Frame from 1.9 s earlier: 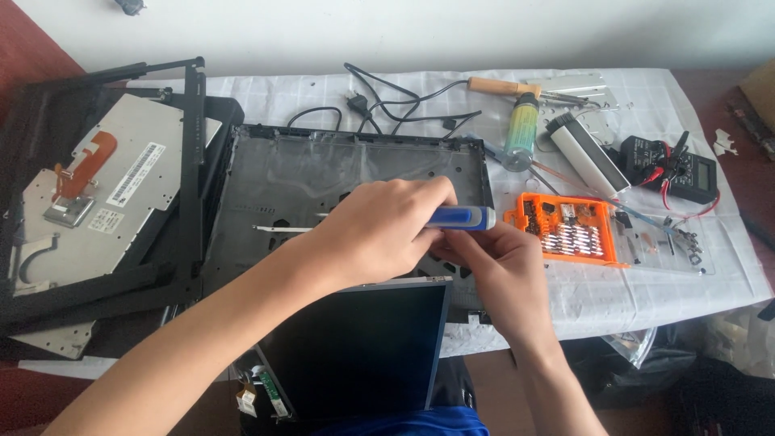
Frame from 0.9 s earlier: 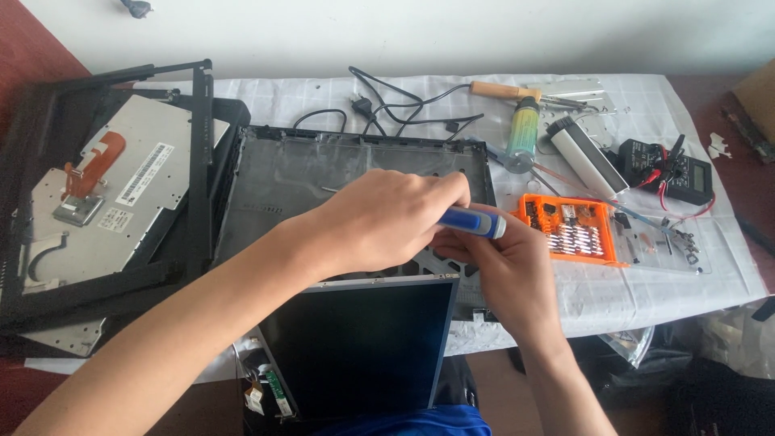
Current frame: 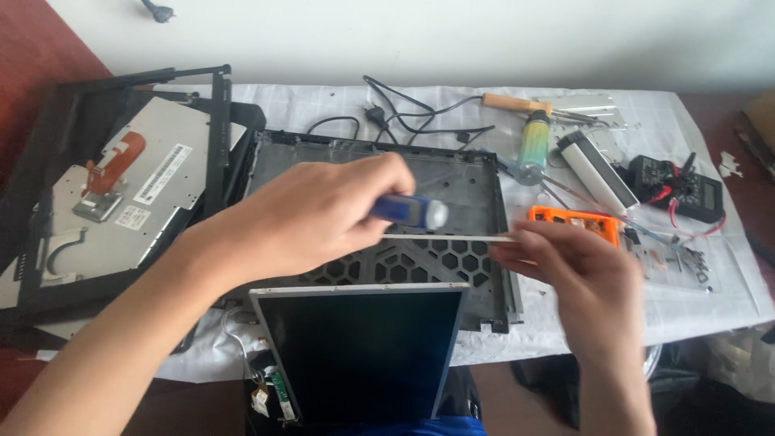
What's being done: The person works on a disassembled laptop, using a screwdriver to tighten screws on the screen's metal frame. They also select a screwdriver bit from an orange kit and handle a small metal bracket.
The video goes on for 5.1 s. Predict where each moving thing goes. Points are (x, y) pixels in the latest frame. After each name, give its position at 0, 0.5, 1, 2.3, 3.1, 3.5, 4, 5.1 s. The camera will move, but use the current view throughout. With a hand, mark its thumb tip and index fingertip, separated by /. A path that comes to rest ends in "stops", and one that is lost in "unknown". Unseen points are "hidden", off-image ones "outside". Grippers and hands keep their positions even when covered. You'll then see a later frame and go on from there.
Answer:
blue and grey screwdriver: (387, 208) (356, 211) (362, 219) (185, 263) (23, 228) (112, 175) (148, 178) (174, 177)
thin metal bracket strip: (442, 237) (467, 233) (474, 229) (307, 268) (327, 251) (331, 257) stops
left hand: (377, 222)/(392, 207) (346, 224)/(356, 207) (345, 228)/(361, 207) (238, 264)/(245, 273) (77, 213)/(131, 227) (147, 166)/(180, 198) (178, 163)/(193, 205) (198, 163)/(225, 195)
right hand: (522, 239)/(513, 227) (580, 241)/(580, 236) (589, 232)/(590, 229) (422, 258)/(417, 240) (289, 275)/(258, 264) (287, 278)/(268, 271) (293, 280)/(270, 272) (289, 280)/(270, 278)

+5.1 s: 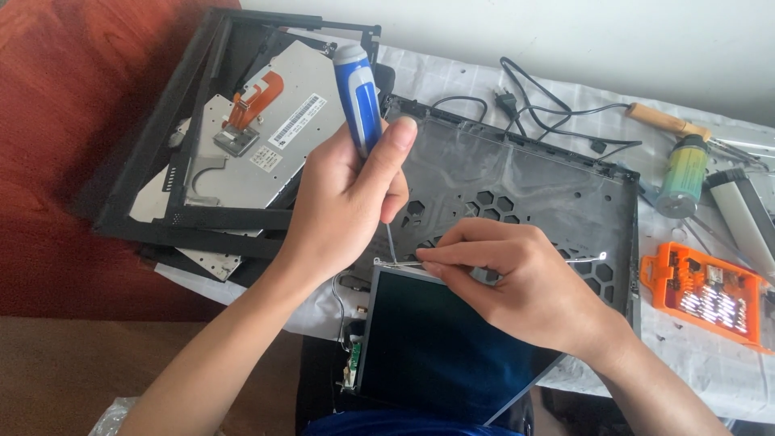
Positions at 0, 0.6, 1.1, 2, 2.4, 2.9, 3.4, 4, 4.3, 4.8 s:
blue and grey screwdriver: (368, 138) (391, 152) (403, 143) (407, 145) (399, 137) (413, 146) (396, 161) (395, 156) (388, 155) (399, 162)
left hand: (407, 130)/(403, 167) (433, 178)/(422, 170) (417, 172)/(430, 134) (427, 159)/(430, 178) (418, 150)/(440, 137) (436, 168)/(442, 158) (425, 202)/(417, 182) (395, 178)/(424, 135) (399, 180)/(426, 159) (438, 213)/(394, 187)

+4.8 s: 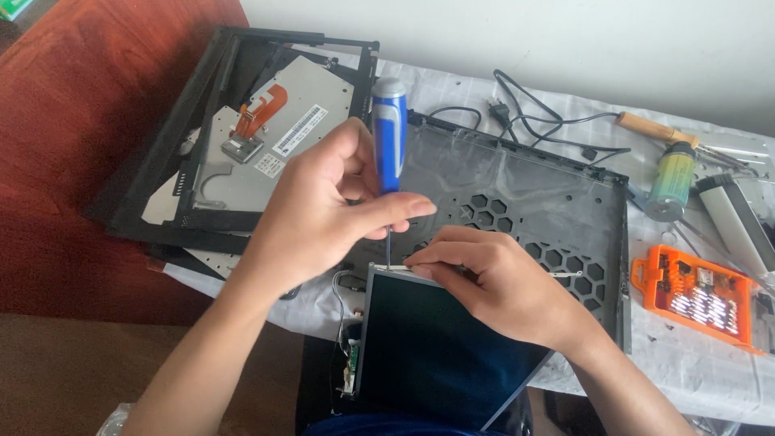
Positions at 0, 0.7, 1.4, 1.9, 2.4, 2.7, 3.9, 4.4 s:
blue and grey screwdriver: (389, 167) (389, 126) (664, 216) (691, 251) (740, 194) (647, 221) (549, 263) (549, 263)
thin metal bracket strip: (477, 271) (493, 258) hidden hidden outside outside outside outside
left hand: (427, 214)/(385, 191) (438, 154)/(404, 139) (669, 246)/(687, 225) (708, 280)/(687, 275) (764, 212)/(751, 204) (675, 243)/(656, 232) (682, 264)/(705, 268) (749, 244)/outside
right hand: (425, 267)/(406, 269) (448, 258)/(419, 251) (714, 249)/(704, 256) (721, 289)/(690, 276) outside/(734, 251) outside/(762, 231) outside/(738, 228) outside/(745, 256)

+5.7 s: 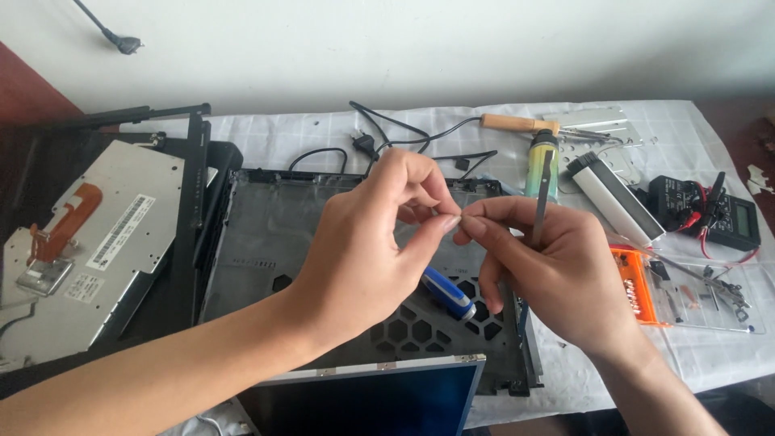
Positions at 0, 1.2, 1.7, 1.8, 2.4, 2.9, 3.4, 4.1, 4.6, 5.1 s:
blue and grey screwdriver: (436, 283) (436, 283) (436, 283) (436, 283) (436, 283) (436, 283) (436, 283) (375, 203) (94, 263) (135, 265)
thin metal bracket strip: (536, 233) (522, 240) (510, 213) (487, 215) (381, 270) (436, 283) (390, 267) (342, 323) (330, 353) (334, 348)
left hand: (455, 218)/(438, 204) (440, 227)/(431, 203) (429, 228)/(416, 220) (410, 232)/(402, 216) (320, 253)/(332, 262) (326, 258)/(340, 272) (353, 266)/(355, 248) (357, 193)/(333, 236) (112, 330)/(147, 278) (141, 331)/(175, 287)
right hand: (469, 221)/(458, 239) (461, 220)/(444, 232) (465, 213)/(451, 237) (501, 198)/(438, 220) (411, 282)/(384, 262) (401, 283)/(374, 274) (420, 279)/(392, 266) (375, 334)/(346, 314) (266, 374)/(251, 371) (278, 360)/(258, 362)

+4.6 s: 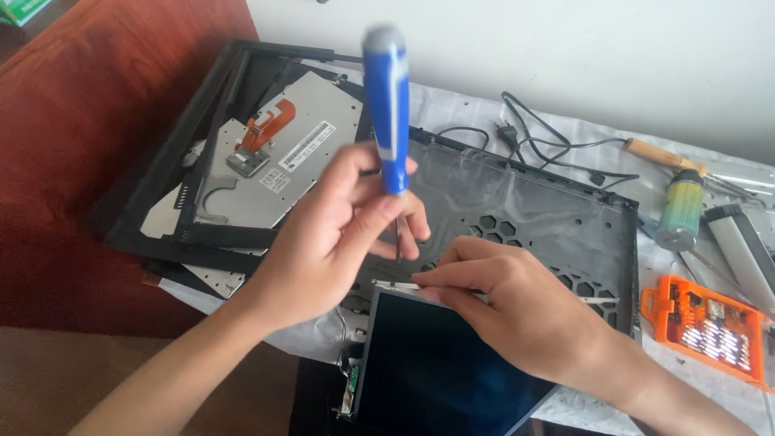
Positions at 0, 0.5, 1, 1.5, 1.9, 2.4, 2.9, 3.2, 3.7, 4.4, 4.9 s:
blue and grey screwdriver: (392, 151) (383, 167) (385, 166) (386, 167) (379, 170) (376, 157) (389, 170) (387, 171) (393, 173) (390, 174) (382, 182)
left hand: (400, 203)/(412, 176) (388, 216)/(401, 194) (389, 216)/(402, 194) (389, 215)/(405, 194) (396, 215)/(408, 217) (388, 206)/(414, 181) (397, 211)/(423, 190) (395, 210)/(424, 189) (391, 204)/(420, 200) (405, 225)/(382, 73) (397, 150)/(417, 85)

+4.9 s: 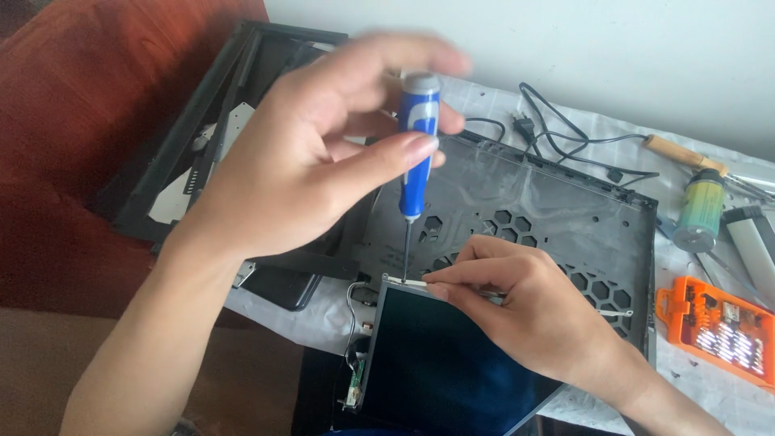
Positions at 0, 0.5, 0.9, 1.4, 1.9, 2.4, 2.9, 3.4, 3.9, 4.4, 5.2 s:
blue and grey screwdriver: (414, 179) (412, 189) (412, 182) (406, 188) (416, 177) (413, 173) (416, 173) (412, 182) (416, 179) (416, 159) (405, 182)
left hand: (431, 144)/(458, 74) (457, 132)/(473, 112) (422, 114)/(464, 76) (443, 133)/(468, 92) (426, 93)/(474, 77) (424, 96)/(469, 70) (437, 100)/(464, 81) (455, 126)/(467, 108) (426, 136)/(470, 75) (454, 165)/(460, 106) (438, 220)/(431, 106)

